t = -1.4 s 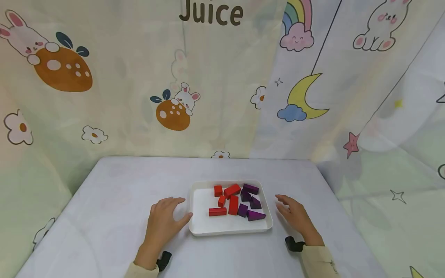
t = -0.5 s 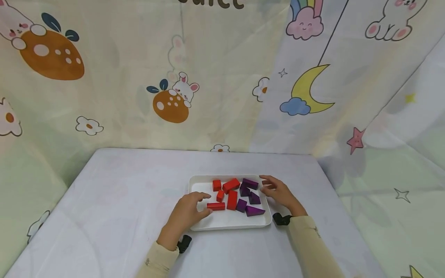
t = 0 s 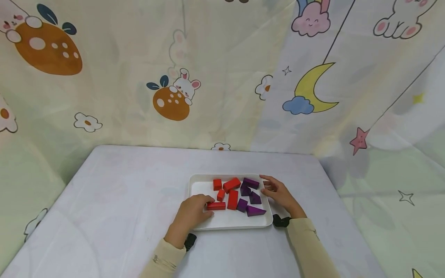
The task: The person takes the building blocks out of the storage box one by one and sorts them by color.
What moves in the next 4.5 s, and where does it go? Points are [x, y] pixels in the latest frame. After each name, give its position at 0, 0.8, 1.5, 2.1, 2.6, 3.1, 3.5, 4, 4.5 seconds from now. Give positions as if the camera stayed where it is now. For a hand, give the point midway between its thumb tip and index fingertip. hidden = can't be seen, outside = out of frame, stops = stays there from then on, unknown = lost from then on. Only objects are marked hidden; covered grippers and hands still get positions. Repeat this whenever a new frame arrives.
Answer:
thin red rectangular block: [216, 206] [201, 193] [173, 186] [174, 189] [177, 191] stops
left hand: [214, 210] [198, 196] [171, 187] [172, 189] [178, 181] [196, 177] [212, 175] [218, 179] [219, 185]

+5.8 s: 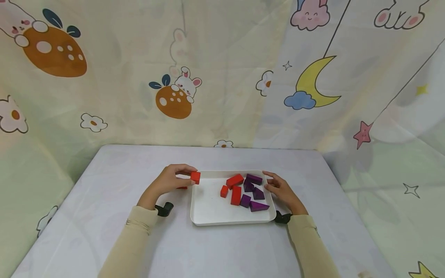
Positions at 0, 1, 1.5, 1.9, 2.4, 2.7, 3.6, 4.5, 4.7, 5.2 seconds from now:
red cube block: [195, 178] [161, 183] stops
small narrow red block: [224, 191] [224, 191] [224, 191] [224, 191] [224, 191] [224, 191] [224, 191] [225, 183] [222, 180] [205, 177]
left hand: [196, 178] [162, 185] [163, 179] [172, 176] [192, 176] [203, 176] [225, 182] [228, 186] [225, 183] [208, 179]

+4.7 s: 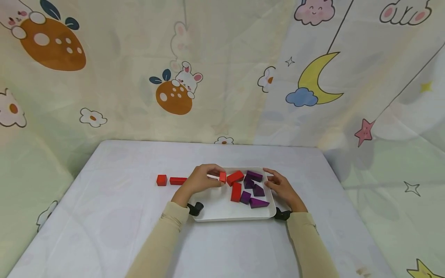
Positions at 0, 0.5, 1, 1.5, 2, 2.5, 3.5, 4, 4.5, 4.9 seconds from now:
small narrow red block: [222, 177] [206, 174] [176, 172] [155, 171] [152, 179] stops
left hand: [226, 180] [208, 176] [178, 174] [156, 173] [153, 180] [156, 171] [200, 166] [219, 168] [228, 171] [234, 179]

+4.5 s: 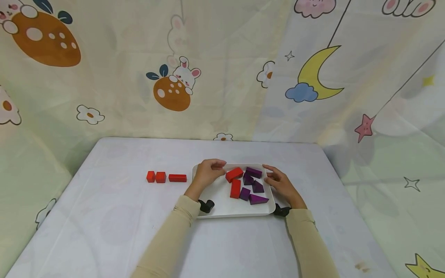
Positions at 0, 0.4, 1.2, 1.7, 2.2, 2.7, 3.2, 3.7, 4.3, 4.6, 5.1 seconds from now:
red arch block: [234, 174] [234, 173] [233, 170] [223, 170] [198, 169] [164, 166] [137, 169] [134, 174] stops
left hand: [227, 168] [233, 175] [233, 173] [222, 171] [195, 169] [161, 166] [134, 170] [130, 175] [134, 169] [146, 162] [171, 161]

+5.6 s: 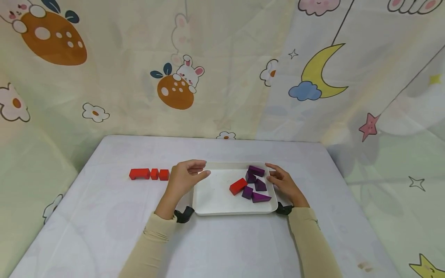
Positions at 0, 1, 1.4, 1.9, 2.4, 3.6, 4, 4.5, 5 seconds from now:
long pointed red block: [238, 186] [238, 186] [238, 185] [235, 183] [216, 181] [143, 173] [125, 172] [116, 173] [118, 174]
left hand: [209, 169] [238, 184] [239, 189] [235, 186] [214, 181] [140, 172] [121, 171] [110, 172] [112, 174]

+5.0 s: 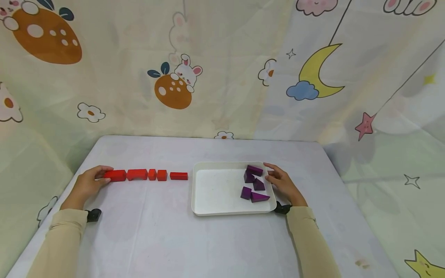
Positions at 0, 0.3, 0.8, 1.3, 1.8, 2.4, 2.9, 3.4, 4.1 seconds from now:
left hand: [109, 175] [109, 175] [116, 171] [151, 180] [181, 185] [212, 190] [228, 191] [240, 190] [247, 194]

